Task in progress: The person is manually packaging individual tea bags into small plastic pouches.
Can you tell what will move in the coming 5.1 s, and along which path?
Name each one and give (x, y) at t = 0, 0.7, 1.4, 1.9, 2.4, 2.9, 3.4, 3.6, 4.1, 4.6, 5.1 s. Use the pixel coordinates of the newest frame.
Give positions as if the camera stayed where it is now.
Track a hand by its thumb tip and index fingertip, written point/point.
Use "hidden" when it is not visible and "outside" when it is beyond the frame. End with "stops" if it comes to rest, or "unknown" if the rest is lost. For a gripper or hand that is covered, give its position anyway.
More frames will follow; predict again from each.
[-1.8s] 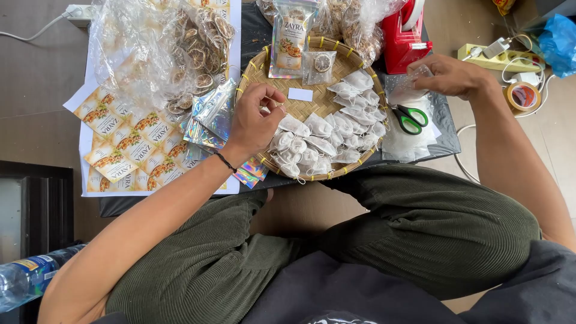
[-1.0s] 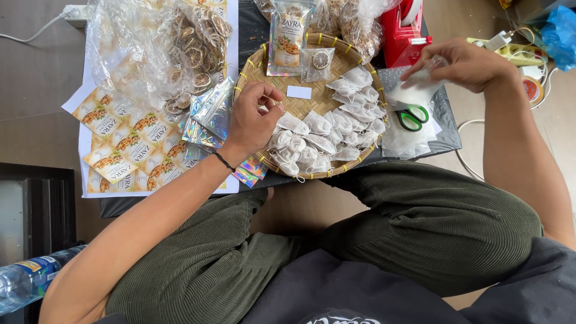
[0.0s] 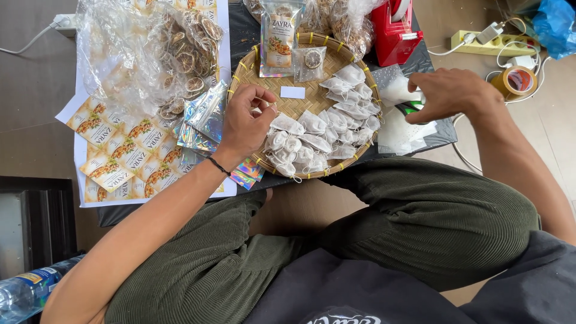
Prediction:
green-handled scissors: (407, 107) (449, 104) (373, 89) (377, 88) (404, 76) (433, 94) (413, 112) (411, 111) (403, 115) (378, 118) (378, 118)
small translucent dotted pouch: hidden (482, 95) (391, 83) (391, 84) (422, 76) (449, 93) (428, 110) (425, 115) (390, 107) (349, 98) (300, 86)
left hand: (272, 108)/(273, 105) (274, 107)/(273, 106) (276, 107)/(275, 104) (277, 108)/(276, 105) (276, 108)/(275, 105) (277, 107)/(276, 105) (277, 107)/(277, 104) (277, 108)/(276, 105) (275, 109)/(276, 104) (273, 107)/(274, 106) (286, 105)/(283, 103)
right hand: (407, 120)/(414, 91) (464, 110)/(463, 102) (383, 100)/(361, 83) (386, 101)/(364, 83) (416, 93)/(400, 84) (440, 108)/(429, 104) (416, 121)/(415, 113) (404, 123)/(422, 122) (394, 146)/(412, 117) (389, 114)/(409, 88) (301, 109)/(270, 67)

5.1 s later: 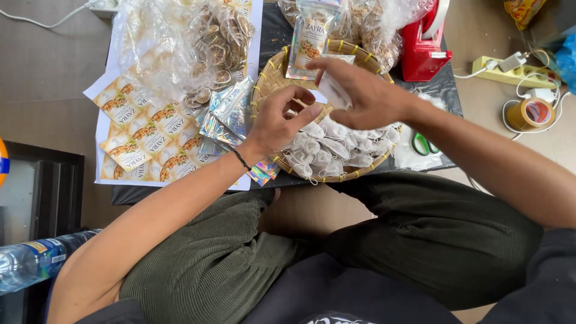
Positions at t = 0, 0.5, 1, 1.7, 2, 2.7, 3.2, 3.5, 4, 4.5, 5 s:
small translucent dotted pouch: (334, 90) (328, 108) (327, 115) (336, 102) (330, 100) (324, 102) (322, 114) (320, 119) (321, 120) (315, 118) (315, 123)
left hand: (319, 107)/(314, 104) (316, 109)/(314, 111) (308, 103)/(313, 109) (300, 97)/(297, 112) (297, 98)/(289, 114) (305, 97)/(305, 110) (308, 98)/(308, 114) (312, 101)/(311, 114) (314, 104)/(313, 115) (333, 152)/(334, 101) (319, 146)/(335, 114)
right hand: (332, 112)/(308, 67) (312, 126)/(307, 87) (333, 106)/(327, 101) (338, 94)/(340, 88) (337, 91)/(343, 83) (335, 100)/(340, 76) (326, 110)/(316, 101) (325, 111)/(319, 110) (329, 113)/(326, 115) (326, 124)/(318, 126) (320, 138)/(315, 138)

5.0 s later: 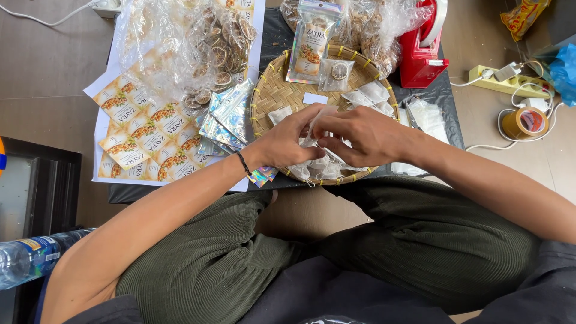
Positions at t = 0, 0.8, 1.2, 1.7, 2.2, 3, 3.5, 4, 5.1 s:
small translucent dotted pouch: (317, 126) (311, 132) (311, 133) (310, 130) (308, 123) (291, 96) (294, 98) stops
white tea bag with string: (374, 92) (374, 92) (374, 92) (374, 92) (374, 92) (374, 92) hidden hidden (362, 101)
left hand: (320, 149)/(336, 117) (321, 150)/(339, 127) (323, 151)/(342, 127) (323, 146)/(339, 128) (323, 131)/(335, 127) (306, 113)/(304, 102) (307, 115)/(307, 105) stops
right hand: (321, 141)/(317, 140) (320, 156)/(319, 156) (320, 156)/(318, 154) (319, 155)/(320, 153) (321, 150)/(316, 141) (387, 70)/(359, 71) (364, 101)/(364, 90) (365, 110)/(360, 94) (381, 105)/(373, 99)

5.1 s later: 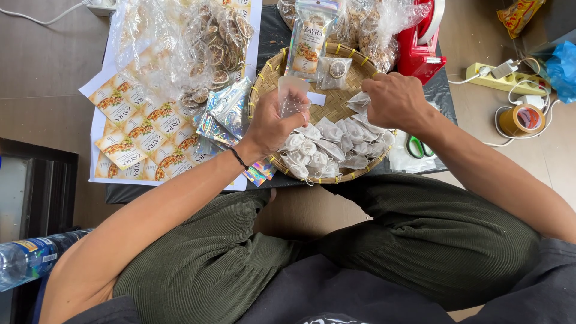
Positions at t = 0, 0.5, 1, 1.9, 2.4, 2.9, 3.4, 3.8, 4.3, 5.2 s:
small translucent dotted pouch: (293, 97) (294, 97) (295, 96) (295, 97) (296, 97) (298, 99) (308, 108) (308, 109) (313, 122) (312, 118)
white tea bag with string: (361, 99) (357, 98) (357, 78) (348, 99) (353, 85) (334, 85) (322, 95) (320, 100) (313, 120) (312, 121)
left hand: (306, 117)/(306, 104) (306, 116)/(307, 104) (308, 120)/(308, 106) (306, 117)/(308, 103) (308, 119)/(306, 107) (310, 123)/(308, 108) (317, 131)/(321, 115) (319, 132)/(324, 116) (325, 144)/(326, 133) (326, 144)/(325, 133)
right hand: (380, 103)/(372, 97) (375, 107)/(369, 97) (374, 83)/(363, 75) (366, 102)/(361, 103) (374, 87)/(372, 95) (347, 93)/(338, 79) (335, 105)/(324, 92) (341, 106)/(333, 89) (329, 118)/(311, 108) (336, 105)/(317, 97)

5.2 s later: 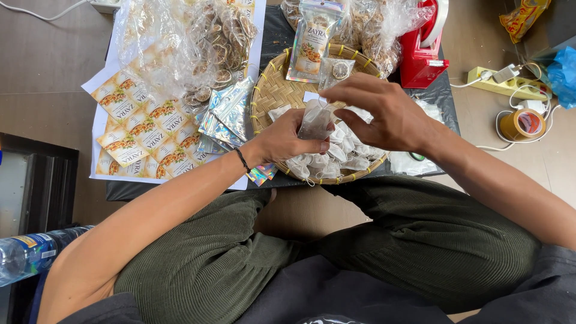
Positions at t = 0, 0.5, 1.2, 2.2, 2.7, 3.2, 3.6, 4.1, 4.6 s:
small translucent dotted pouch: (315, 120) (314, 119) (313, 119) (311, 120) (311, 118) (309, 112) (274, 85) (281, 89) (299, 103)
white tea bag with string: (315, 122) (313, 124) (311, 126) (310, 128) (309, 126) (306, 121) (274, 89) (282, 94) (301, 108)
left hand: (328, 145)/(328, 135) (326, 142)/(325, 130) (328, 143)/(329, 129) (328, 146)/(326, 132) (327, 144)/(326, 127) (326, 138)/(325, 125) (293, 90)/(293, 81) (295, 100)/(293, 89) (314, 113)/(314, 103)
right hand: (340, 107)/(321, 98) (334, 114)/(327, 120) (333, 113)/(327, 109) (334, 122)/(314, 118) (335, 127)/(313, 117) (333, 134)/(309, 117) (337, 111)/(325, 84) (344, 139)/(334, 120) (338, 122)/(321, 102)

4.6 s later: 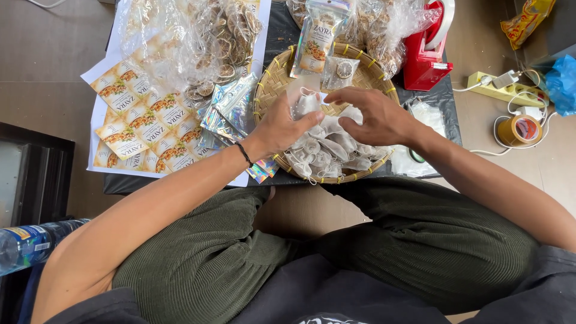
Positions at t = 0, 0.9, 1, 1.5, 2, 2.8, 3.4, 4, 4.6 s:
small translucent dotted pouch: (305, 100) (323, 97) (326, 96) (339, 90) (340, 92) (343, 86) stops
white tea bag with string: (307, 105) (322, 101) (323, 102) (334, 98) (335, 101) (337, 95) stops
left hand: (321, 111)/(320, 101) (334, 103)/(329, 81) (319, 74)/(316, 56) (175, 22)/(176, 11) (196, 72)/(191, 69) (197, 113)/(193, 109) (196, 120)/(194, 116) (193, 80)/(190, 75) (195, 82)/(190, 76)
right hand: (343, 120)/(327, 101) (323, 125)/(322, 121) (327, 121)/(320, 115) (335, 114)/(333, 109) (341, 115)/(334, 102) (345, 106)/(340, 95) stops

